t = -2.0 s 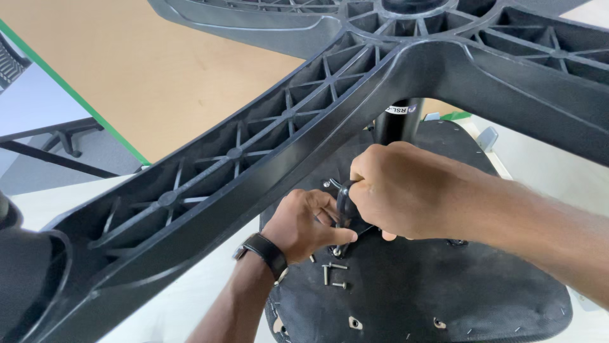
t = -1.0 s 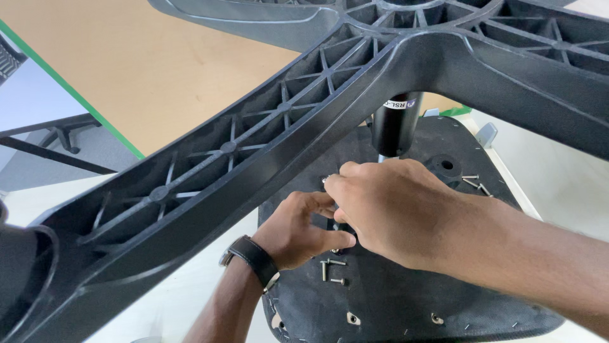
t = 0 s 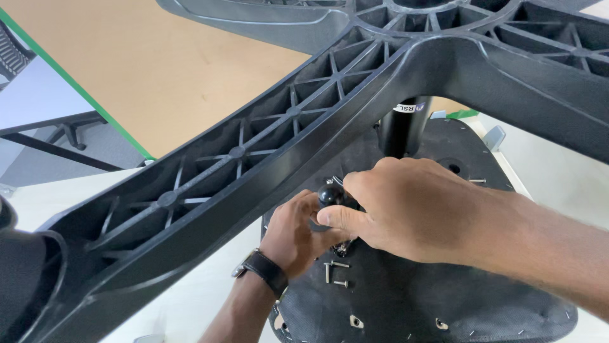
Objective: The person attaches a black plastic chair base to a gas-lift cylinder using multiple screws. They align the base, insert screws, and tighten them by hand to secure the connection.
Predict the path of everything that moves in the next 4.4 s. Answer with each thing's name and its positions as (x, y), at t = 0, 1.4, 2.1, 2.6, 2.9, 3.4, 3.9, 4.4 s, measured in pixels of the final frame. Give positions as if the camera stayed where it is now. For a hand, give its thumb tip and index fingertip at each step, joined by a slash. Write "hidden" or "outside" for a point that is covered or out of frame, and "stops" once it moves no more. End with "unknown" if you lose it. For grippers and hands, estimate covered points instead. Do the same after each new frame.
black-handled screwdriver: (332, 198) (350, 205) (347, 209) (352, 189) (353, 190) (346, 227) stops
silver screw: (341, 251) hidden (336, 250) (342, 236) (342, 246) (336, 290) (333, 286) (337, 283)
left hand: (348, 238)/(330, 223) (340, 250)/(338, 247) (339, 259)/(335, 244) (338, 271)/(324, 230) (333, 276)/(322, 233) (336, 317)/(328, 259) (336, 295)/(329, 285) (336, 293)/(332, 285)
right hand: (332, 221)/(378, 226) (339, 188)/(391, 200) (333, 199)/(378, 203) (365, 184)/(343, 168) (392, 182)/(340, 157) (354, 208)/(344, 199) (328, 209)/(394, 241) (335, 208)/(393, 237)

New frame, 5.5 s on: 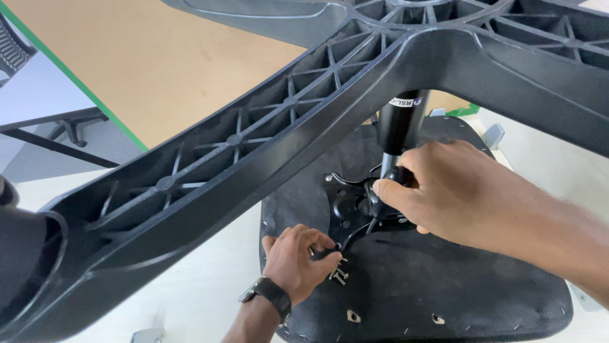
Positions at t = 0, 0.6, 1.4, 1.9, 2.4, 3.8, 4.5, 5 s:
black-handled screwdriver: (385, 198) (386, 184) (410, 197) (418, 197) (418, 198) (418, 188) (436, 181) (467, 168)
left hand: (340, 259)/(331, 252) (339, 226)/(329, 205) (366, 206)/(366, 170) (417, 159)/(380, 124) (415, 156)/(394, 129) (412, 150)/(388, 126) (388, 189)/(382, 198) (401, 255)/(389, 258)
right hand: (387, 188)/(430, 217) (377, 177)/(389, 168) (416, 172)/(436, 144) (427, 166)/(424, 117) (424, 169)/(420, 121) (419, 158)/(424, 132) (440, 158)/(470, 171) (465, 138)/(493, 155)

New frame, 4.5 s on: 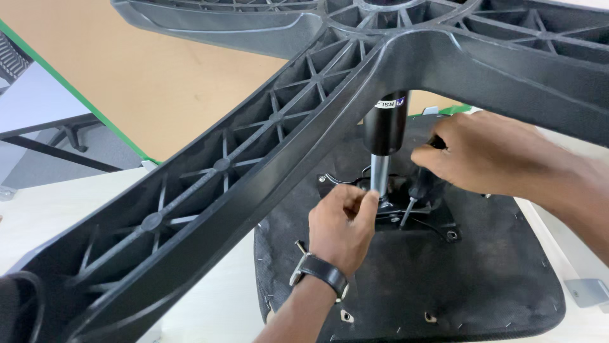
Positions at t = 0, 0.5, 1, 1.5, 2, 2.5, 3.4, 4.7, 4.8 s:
black-handled screwdriver: (422, 181) (452, 166) (457, 165) (448, 181) (443, 184) (409, 187) (406, 182) (438, 139) (436, 139)
left hand: (374, 192)/(369, 200) (390, 256)/(379, 259) (390, 269)/(379, 259) (395, 278)/(386, 251) (392, 276)/(382, 253) (347, 251)/(323, 222) (358, 232)/(337, 198) (387, 149)/(357, 121) (382, 153)/(358, 129)
right hand: (424, 157)/(454, 169) (449, 136)/(477, 152) (444, 140)/(470, 154) (437, 162)/(468, 164) (432, 177)/(465, 170) (403, 168)/(411, 164) (394, 168)/(386, 128) (378, 144)/(388, 135) (375, 143)/(380, 132)

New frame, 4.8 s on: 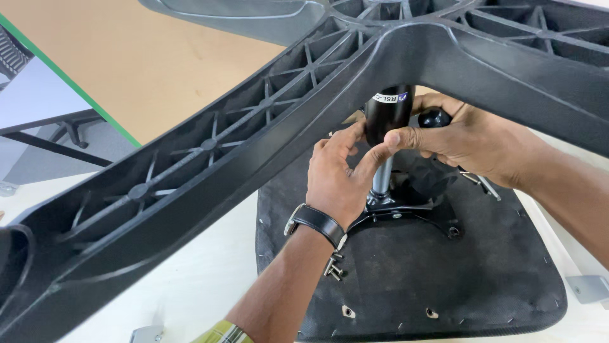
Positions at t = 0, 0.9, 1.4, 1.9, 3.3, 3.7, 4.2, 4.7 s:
black-handled screwdriver: (445, 138) (448, 138) (449, 139) (450, 141) (460, 152) (453, 176) (399, 193) (381, 209)
black chair base with gas-lift cylinder and mounting plate: (390, 38) (397, 42) (397, 38) (399, 38) (415, 44) (404, 51) stops
left hand: (390, 151)/(367, 127) (391, 153)/(374, 128) (393, 153)/(375, 128) (388, 159)/(372, 126) (395, 160)/(388, 128) (344, 191)/(343, 178) (321, 262)/(302, 214) (328, 252)/(312, 205)
right hand: (384, 140)/(389, 130) (386, 145)/(395, 135) (390, 149)/(397, 134) (392, 149)/(394, 131) (404, 158)/(408, 145) (428, 162)/(431, 161) (380, 191)/(379, 185) (349, 208)/(356, 191)

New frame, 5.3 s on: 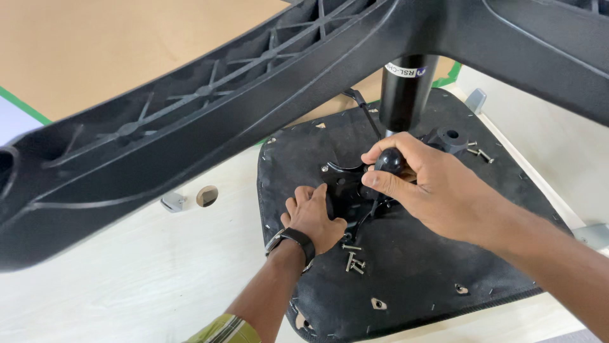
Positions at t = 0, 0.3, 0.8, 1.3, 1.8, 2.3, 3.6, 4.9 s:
black-handled screwdriver: (383, 179) (433, 155) (462, 144) (466, 138) (463, 143) (420, 172) (364, 161) (350, 162)
black chair base with gas-lift cylinder and mounting plate: (421, 8) (421, 8) outside outside (430, 3) (419, 10) stops
left hand: (338, 227)/(323, 187) (366, 199)/(354, 162) (407, 139)/(382, 104) (408, 136)/(394, 106) (408, 137)/(394, 101) (323, 197)/(322, 187) (321, 206)/(316, 175) (323, 173)/(319, 170)
right hand: (360, 179)/(370, 164) (413, 149)/(428, 138) (418, 126)/(425, 97) (414, 124)/(418, 110) (414, 130)/(428, 117) (405, 178)/(401, 164) (360, 177)/(368, 156) (344, 175)/(354, 152)

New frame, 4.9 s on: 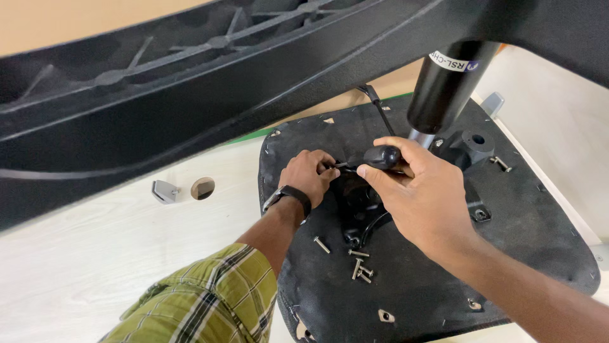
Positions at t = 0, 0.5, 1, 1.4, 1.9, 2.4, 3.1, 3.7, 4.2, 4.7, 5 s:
black-handled screwdriver: (371, 160) (367, 155) (361, 160) (361, 157) (362, 147) (348, 137) (352, 155) (346, 162) (351, 162) (352, 158) (354, 150)
left hand: (336, 171)/(331, 167) (337, 172)/(333, 166) (335, 175)/(335, 172) (336, 173)/(335, 169) (338, 171)/(335, 169) (334, 172)/(333, 170) (327, 184)/(333, 162) (348, 173)/(340, 167) (322, 191)/(321, 176) (338, 179)/(341, 156) (347, 174)/(344, 167)
right hand: (364, 174)/(375, 151) (355, 166)/(366, 137) (355, 176)/(353, 144) (352, 172)/(356, 143) (355, 141)/(380, 139) (337, 138)/(363, 127) (370, 168)/(350, 134) (335, 133)/(374, 159) (357, 155)/(376, 140) (374, 160)/(364, 136) (363, 159)/(354, 128)

